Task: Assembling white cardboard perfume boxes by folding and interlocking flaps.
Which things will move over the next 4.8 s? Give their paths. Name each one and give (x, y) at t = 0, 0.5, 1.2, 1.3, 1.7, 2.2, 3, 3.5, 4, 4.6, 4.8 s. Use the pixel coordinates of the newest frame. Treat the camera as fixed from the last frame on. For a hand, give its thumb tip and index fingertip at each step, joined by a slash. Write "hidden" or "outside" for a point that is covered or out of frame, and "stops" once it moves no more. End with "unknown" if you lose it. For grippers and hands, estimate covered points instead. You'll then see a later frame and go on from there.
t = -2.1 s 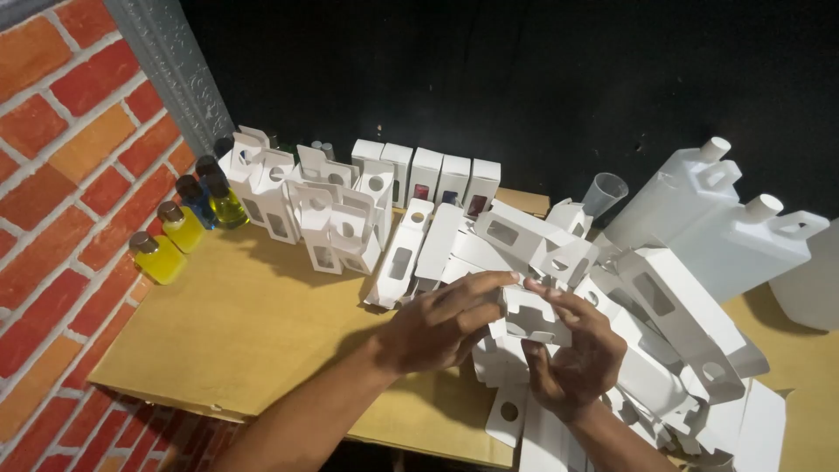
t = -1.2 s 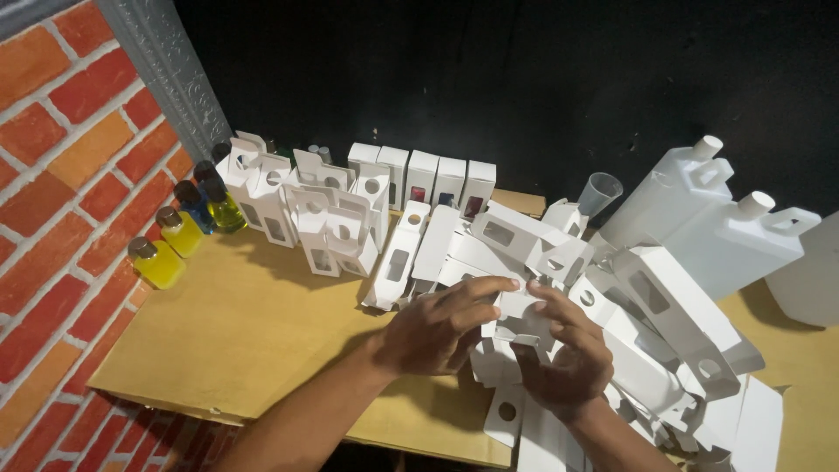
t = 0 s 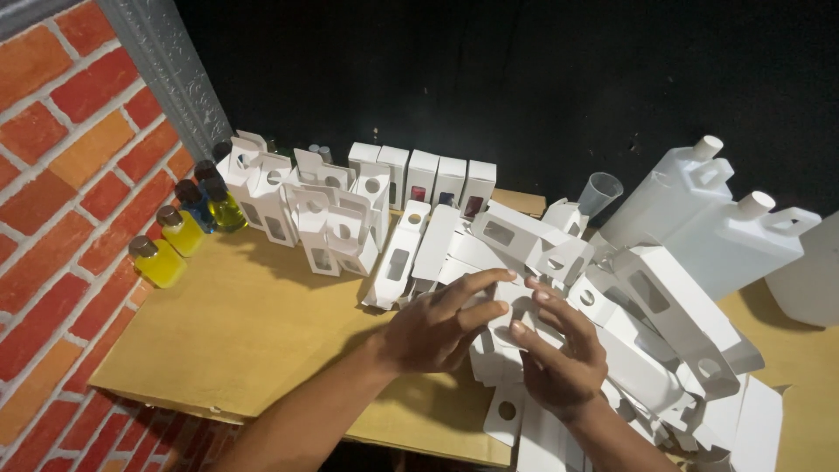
left hand: (483, 310)/(498, 304) (485, 315)/(503, 311) (484, 312)/(505, 316) (495, 326)/(507, 315) (475, 309)/(506, 316) (473, 307)/(499, 315) (496, 326)/(495, 319) (506, 332)/(507, 323) (502, 333)/(515, 329) (502, 337)/(507, 335) (501, 340)/(509, 335)
right hand: (511, 330)/(515, 327) (528, 322)/(527, 318) (531, 327)/(521, 324) (528, 327)/(522, 324) (529, 331)/(549, 324) (526, 341)/(549, 351) (520, 344)/(541, 336) (521, 337)/(526, 334) (522, 342)/(541, 339) (517, 345)/(540, 345) (521, 353)/(541, 348)

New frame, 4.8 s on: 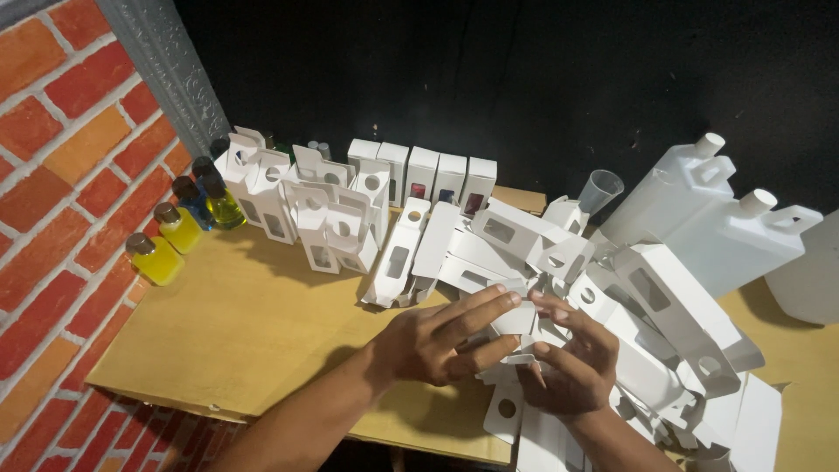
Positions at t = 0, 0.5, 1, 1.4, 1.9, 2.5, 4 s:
left hand: (502, 340)/(510, 335) (503, 332)/(504, 337) (505, 341)/(494, 334) (501, 343)/(496, 334) (500, 327)/(491, 327) (498, 321)/(494, 321) (500, 320)/(495, 308)
right hand: (522, 353)/(542, 348) (517, 346)/(540, 343) (531, 344)/(537, 347) (522, 335)/(530, 333) (522, 342)/(528, 327) (519, 342)/(527, 326) (519, 332)/(522, 321)

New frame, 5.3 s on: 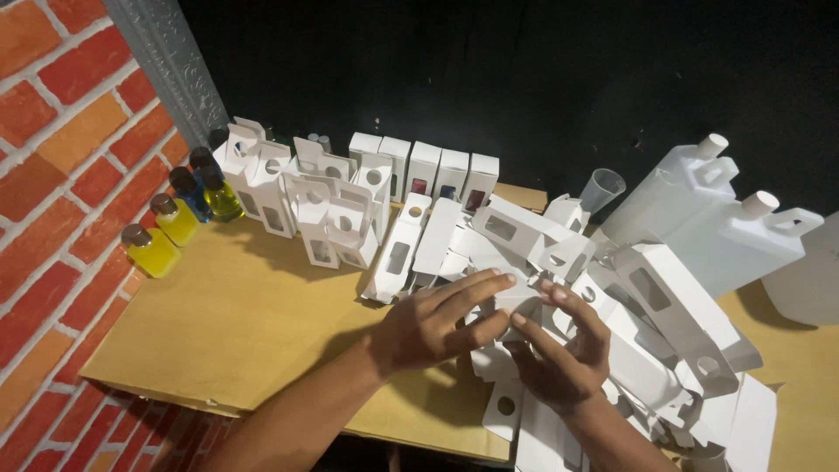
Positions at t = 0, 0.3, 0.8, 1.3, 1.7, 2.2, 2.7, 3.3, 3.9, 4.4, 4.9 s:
white cardboard perfume box: (514, 299) (511, 292) (507, 291) (485, 261) (488, 261) (492, 272) (496, 279) (498, 283) (499, 281) (501, 280) (486, 263)
left hand: (500, 313)/(499, 311) (493, 311)/(496, 306) (486, 307)/(496, 306) (504, 321)/(505, 314) (494, 308)/(503, 305) (489, 306)/(497, 297) (472, 298)/(492, 299) (465, 296)/(490, 299) (449, 298)/(487, 296) (481, 303)/(493, 291) (475, 297)/(492, 291)
right hand: (508, 329)/(520, 316) (513, 315)/(517, 320) (515, 336)/(524, 336) (499, 332)/(513, 318) (498, 331)/(519, 321) (512, 332)/(538, 329) (507, 332)/(540, 334) (521, 315)/(522, 324) (527, 328)/(543, 357) (516, 324)/(540, 323) (498, 348)/(504, 310)

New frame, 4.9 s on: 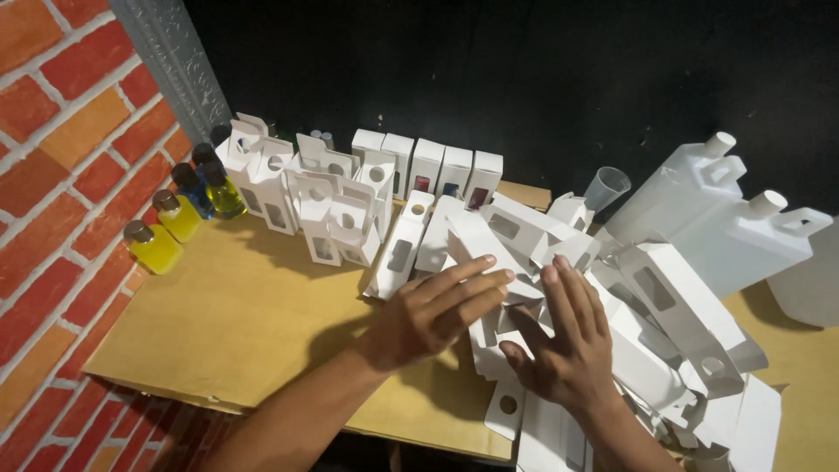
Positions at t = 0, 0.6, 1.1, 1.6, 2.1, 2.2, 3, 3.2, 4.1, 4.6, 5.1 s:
white cardboard perfume box: (490, 262) (490, 268) (491, 261) (485, 256) (502, 276) (503, 275) (495, 279) (502, 288) (514, 311) (515, 304) (521, 311)
left hand: (479, 296)/(497, 290) (496, 304)/(502, 304) (494, 305)/(505, 300) (492, 303)/(501, 294) (474, 291)/(501, 286) (478, 293)/(502, 294) (483, 299)/(489, 293) (500, 314)/(509, 320) (496, 315)/(496, 308) (479, 295)/(489, 301) (506, 323)/(508, 322)
right hand: (503, 347)/(509, 309) (519, 332)/(521, 319) (500, 333)/(523, 316) (500, 333)/(517, 320) (507, 366)/(525, 331) (506, 347)/(539, 333) (497, 365)/(579, 300) (509, 337)/(545, 296) (503, 325)/(553, 299) (503, 334)/(563, 318) (509, 322)/(555, 319)

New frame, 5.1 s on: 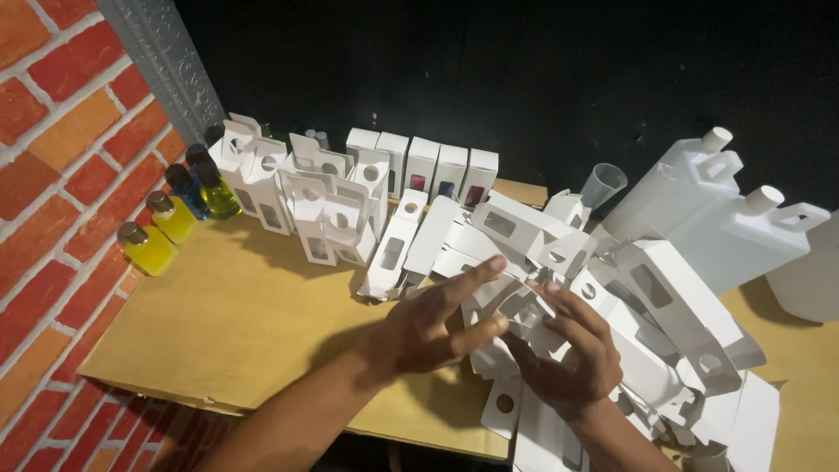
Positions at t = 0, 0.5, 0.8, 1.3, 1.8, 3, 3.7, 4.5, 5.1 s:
white cardboard perfume box: (515, 309) (514, 307) (514, 310) (511, 310) (513, 308) (504, 301) (503, 285) (498, 292) (500, 292)
left hand: (501, 321)/(500, 320) (512, 331)/(501, 308) (504, 345)/(498, 320) (490, 314)/(521, 315) (489, 313)/(489, 314) (506, 319)/(504, 321) (493, 306)/(488, 312) (491, 302)/(491, 307) (497, 310)/(492, 315)
right hand: (503, 320)/(549, 317) (534, 316)/(545, 323) (527, 333)/(537, 337) (529, 339)/(533, 334) (533, 331)/(538, 335) (515, 328)/(517, 326) (514, 325)/(526, 325) (517, 320)/(516, 314) (520, 355)/(517, 321)

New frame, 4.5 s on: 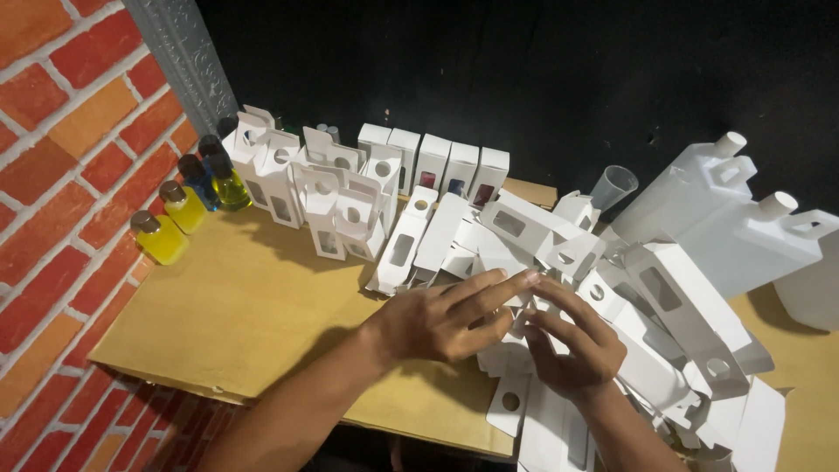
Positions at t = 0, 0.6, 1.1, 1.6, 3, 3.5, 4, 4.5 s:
left hand: (502, 301)/(502, 306) (508, 309)/(503, 314) (505, 321)/(491, 333) (517, 326)/(502, 330) (520, 327)/(511, 332) (508, 314)/(494, 336) (501, 304)/(510, 317) (500, 299)/(508, 298)
right hand: (528, 320)/(527, 314) (531, 355)/(528, 321) (522, 338)/(528, 323) (526, 324)/(535, 330) (527, 322)/(541, 321) (524, 321)/(536, 329) (559, 321)/(547, 307) (529, 348)/(541, 343)

